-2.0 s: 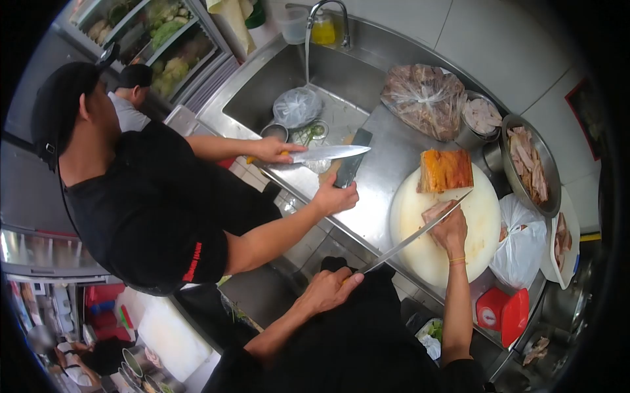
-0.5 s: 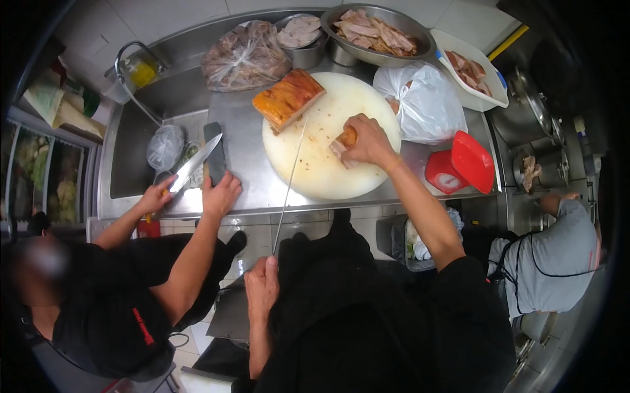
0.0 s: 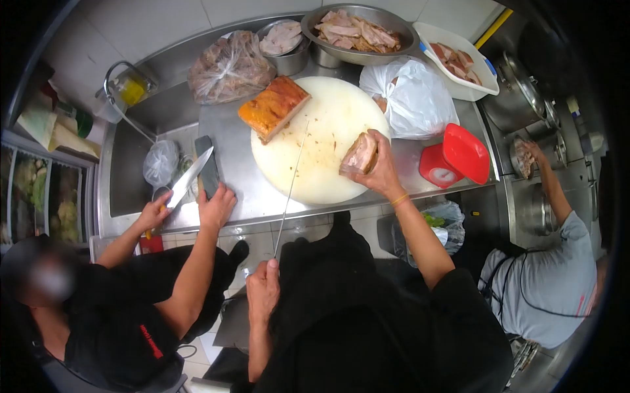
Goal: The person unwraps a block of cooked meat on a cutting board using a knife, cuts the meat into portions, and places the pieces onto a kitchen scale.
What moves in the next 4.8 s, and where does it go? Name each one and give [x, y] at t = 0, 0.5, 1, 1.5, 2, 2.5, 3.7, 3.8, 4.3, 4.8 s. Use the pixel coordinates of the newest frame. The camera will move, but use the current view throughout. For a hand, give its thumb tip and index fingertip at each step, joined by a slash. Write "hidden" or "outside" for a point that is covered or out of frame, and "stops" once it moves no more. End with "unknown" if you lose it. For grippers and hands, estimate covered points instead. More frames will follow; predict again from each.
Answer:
long steel knife: [289, 196] [287, 187] [304, 177] [314, 171] [314, 173] [315, 157] [315, 169] [313, 172] [311, 187] [308, 182]
small block of roast pork: [360, 155] [322, 139] [319, 139] [321, 140] [319, 139] [319, 138] [318, 139] [318, 138] [315, 154] [325, 142]
thin pork trimming slice: hidden hidden hidden hidden hidden hidden hidden hidden [308, 159] [300, 116]
left hand: [271, 259]/[275, 272] [276, 250]/[278, 268] [301, 229]/[306, 255] [308, 223]/[308, 250] [307, 221]/[309, 248] [311, 200]/[312, 225] [314, 209]/[313, 229] [316, 206]/[313, 227] [315, 219]/[308, 247] [301, 230]/[306, 257]
right hand: [352, 173]/[366, 137] [326, 162]/[321, 120] [320, 137]/[317, 121] [325, 141]/[326, 122] [323, 145]/[324, 121] [323, 145]/[324, 122] [320, 143]/[322, 123] [320, 143]/[320, 121] [308, 148]/[303, 143] [312, 101]/[309, 101]

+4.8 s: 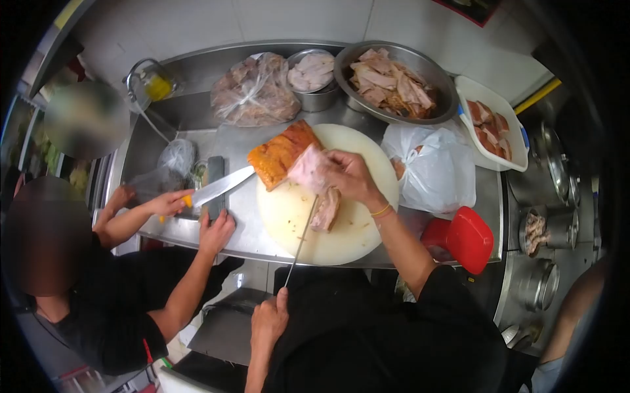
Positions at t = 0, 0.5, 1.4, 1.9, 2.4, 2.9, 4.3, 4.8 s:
long steel knife: [301, 242] [281, 249] [267, 246] [258, 257] [278, 256] [275, 243] [293, 252] [294, 235]
small block of roast pork: [326, 209] [326, 209] [319, 210] [418, 215] [487, 229] [476, 237] [471, 233] [338, 218]
thin pork trimming slice: [310, 169] [420, 87] [430, 71] stops
left hand: [282, 288]/[282, 308] [268, 300]/[271, 317] [245, 294]/[250, 310] [237, 300]/[242, 312] [247, 293]/[248, 303] [244, 285]/[243, 301] [261, 294]/[256, 307] [273, 283]/[275, 300]
right hand: [321, 168]/[318, 165] [402, 104]/[411, 91] [325, 225]/[327, 196] [401, 224]/[421, 206] [477, 227]/[492, 230] [468, 233]/[479, 241] [469, 226]/[483, 221] [336, 217]/[342, 197]

